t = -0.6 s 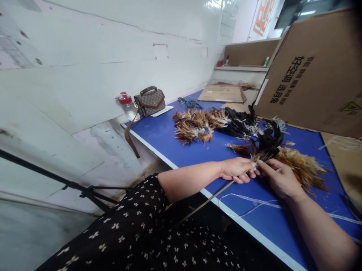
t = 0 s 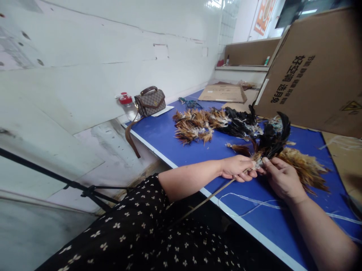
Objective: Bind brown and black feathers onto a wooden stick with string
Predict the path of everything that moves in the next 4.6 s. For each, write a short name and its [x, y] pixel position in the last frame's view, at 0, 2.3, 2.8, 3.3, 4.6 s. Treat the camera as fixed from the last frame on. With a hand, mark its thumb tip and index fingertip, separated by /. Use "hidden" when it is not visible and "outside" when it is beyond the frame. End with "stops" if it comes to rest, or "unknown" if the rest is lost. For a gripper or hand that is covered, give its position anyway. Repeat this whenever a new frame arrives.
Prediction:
wooden stick with brown and black feathers: [258, 160] [256, 165] [253, 166] [250, 158] [222, 152]
left hand: [260, 165]/[262, 172] [257, 166]/[255, 171] [254, 169]/[255, 174] [249, 162]/[251, 169] [222, 153]/[223, 159]

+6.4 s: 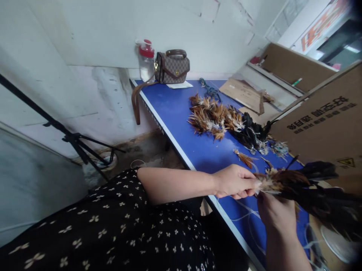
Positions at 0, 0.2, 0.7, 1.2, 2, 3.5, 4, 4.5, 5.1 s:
wooden stick with brown and black feathers: [264, 183] [264, 184] [263, 185] [261, 181] [260, 184] [255, 192] [248, 159] [249, 155] [253, 173]
white string: [250, 212] [250, 212] [249, 213] [249, 213] [248, 213] [265, 238] [265, 220] [266, 200] [300, 238]
left hand: [274, 186]/[256, 189] [275, 190]/[256, 178] [268, 186]/[267, 185] [264, 183]/[264, 185] [261, 185]/[263, 185] [243, 192]/[251, 199] [249, 160]/[242, 165] [253, 156]/[240, 162] [262, 177]/[246, 182]

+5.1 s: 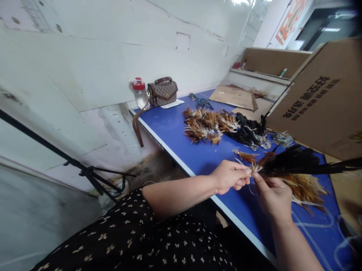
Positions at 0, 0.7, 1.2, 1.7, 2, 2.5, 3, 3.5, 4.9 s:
wooden stick with brown and black feathers: [254, 169] [248, 169] [248, 166] [248, 167] [248, 168] [250, 169] [249, 169] [242, 173] [246, 182]
white string: [305, 224] [297, 219] [298, 216] [295, 214] [295, 215] [304, 225] [309, 226] [320, 224] [278, 229]
left hand: [261, 171]/[248, 179] [242, 172]/[247, 173] [240, 169]/[245, 168] [241, 170]/[246, 173] [241, 171]/[246, 172] [241, 173]/[245, 167] [243, 170]/[244, 176] [236, 175]/[239, 176] [236, 185]/[235, 186]
right hand: [249, 172]/[255, 183] [245, 171]/[245, 182] [248, 169]/[247, 181] [247, 172]/[248, 183] [246, 171]/[249, 184] [249, 170]/[249, 183] [252, 169]/[249, 181] [241, 176]/[242, 184] [246, 177]/[245, 179]

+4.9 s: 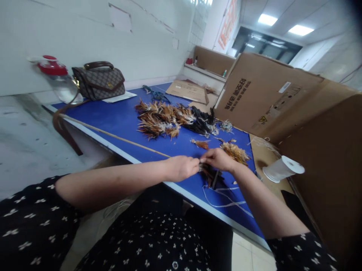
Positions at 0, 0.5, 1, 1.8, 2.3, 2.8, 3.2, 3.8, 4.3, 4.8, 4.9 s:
wooden stick with brown and black feathers: [201, 164] [185, 142] [201, 142] [201, 148] [200, 145] [201, 147] [200, 147] [197, 145] [195, 145] [199, 156] [200, 157]
white string: [223, 192] [227, 150] [229, 161] [227, 161] [227, 162] [227, 162] [227, 162] [226, 162] [225, 161] [223, 176] [223, 176]
left hand: [193, 169]/[194, 170] [182, 143]/[179, 146] [202, 143]/[194, 145] [200, 148]/[197, 151] [199, 146]/[197, 150] [200, 149]/[198, 152] [201, 149]/[199, 152] [200, 142]/[195, 149] [200, 144]/[192, 148] [197, 162]/[195, 163] [197, 165]/[198, 167]
right hand: [201, 160]/[201, 162] [240, 147]/[242, 153] [196, 148]/[196, 151] [198, 150]/[202, 158] [198, 149]/[206, 145] [202, 147]/[205, 147] [200, 149]/[201, 147] [197, 151]/[196, 150] [198, 157]/[195, 146] [200, 151]/[195, 146] [198, 151]/[195, 150]

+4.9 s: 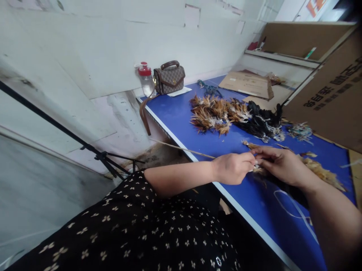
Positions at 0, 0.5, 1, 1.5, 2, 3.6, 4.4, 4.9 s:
wooden stick with brown and black feathers: [256, 166] [248, 153] [255, 158] [253, 154] [248, 162] [251, 146] [257, 155] [260, 155]
white string: [291, 202] [321, 199] [305, 197] [299, 197] [315, 196] [300, 176] hidden hidden
left hand: [252, 175]/[253, 178] [244, 157]/[245, 162] [252, 162]/[252, 165] [262, 154]/[248, 157] [245, 168]/[246, 171] [253, 146]/[246, 147] [266, 150]/[251, 156] [269, 153]/[257, 154]
right hand: [254, 158]/[249, 155] [261, 157]/[261, 154] [256, 159]/[258, 159] [249, 165]/[249, 162] [256, 167]/[247, 164] [254, 159]/[253, 154] unknown

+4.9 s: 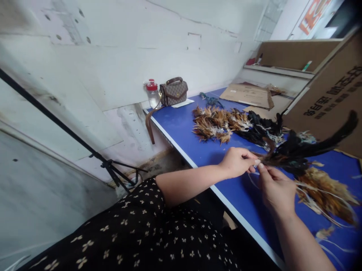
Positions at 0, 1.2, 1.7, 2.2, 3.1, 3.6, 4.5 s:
left hand: [268, 161]/[258, 162] [253, 157]/[249, 160] [255, 161]/[249, 158] [256, 162]/[251, 166] [265, 162]/[250, 164] [257, 171]/[258, 170] [263, 165]/[251, 175]

